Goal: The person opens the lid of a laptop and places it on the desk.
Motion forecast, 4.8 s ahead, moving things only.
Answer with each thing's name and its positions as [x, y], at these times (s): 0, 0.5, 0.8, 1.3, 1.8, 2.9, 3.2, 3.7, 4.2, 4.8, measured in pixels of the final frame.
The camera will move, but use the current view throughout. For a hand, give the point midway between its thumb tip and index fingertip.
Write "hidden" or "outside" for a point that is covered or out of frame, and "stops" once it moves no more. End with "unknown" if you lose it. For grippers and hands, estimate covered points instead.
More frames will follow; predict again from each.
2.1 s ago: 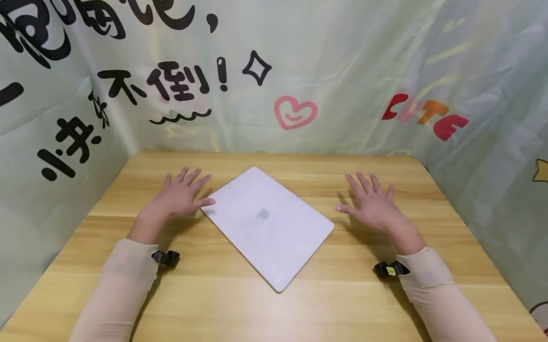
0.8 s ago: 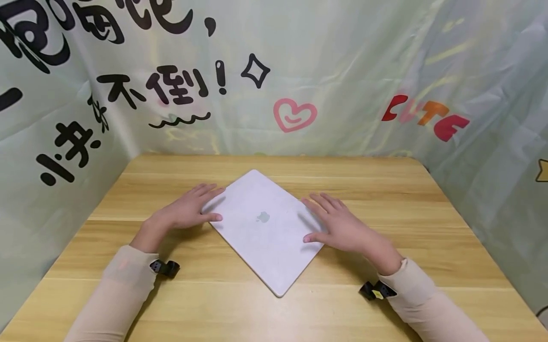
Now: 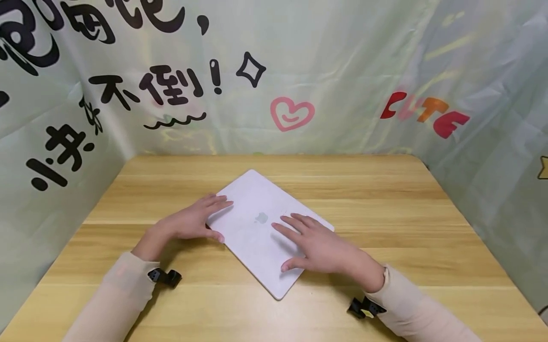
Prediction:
silver laptop: [265, 226] [265, 226] [265, 226] [264, 227] [265, 227] [273, 226] [275, 225] [278, 225] stops
right hand: [283, 247] [272, 261] [268, 271] [266, 275] [265, 274] [284, 271] unknown

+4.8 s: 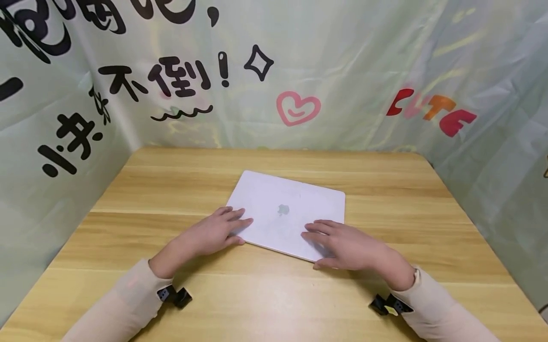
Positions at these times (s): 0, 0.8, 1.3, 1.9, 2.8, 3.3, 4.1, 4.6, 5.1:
right hand: [314, 250] [325, 240] [330, 233] [332, 232] [315, 232] [290, 233] stops

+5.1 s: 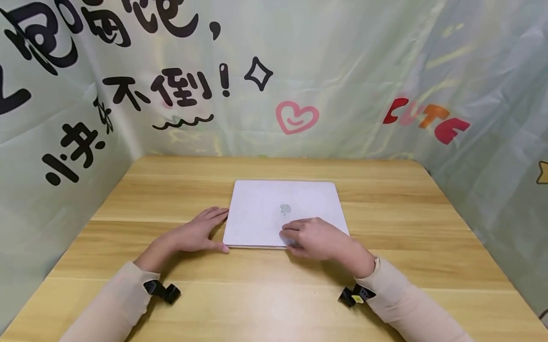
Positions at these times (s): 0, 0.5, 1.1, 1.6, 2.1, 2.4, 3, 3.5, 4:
right hand: [290, 242] [294, 242] [299, 237] [296, 232] [297, 226] [295, 220] [294, 212] [296, 208] [296, 203]

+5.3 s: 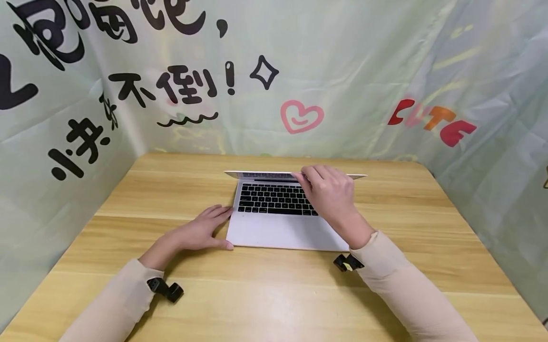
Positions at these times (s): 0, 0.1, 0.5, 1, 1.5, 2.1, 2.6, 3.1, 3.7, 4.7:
silver laptop: [291, 209] [291, 208] [291, 204] [291, 200] [291, 196] [292, 192] [293, 189] [292, 187] stops
right hand: [304, 175] [303, 174] [303, 165] [303, 153] [302, 145] [303, 135] [303, 128] [302, 124] [302, 118] [301, 113]

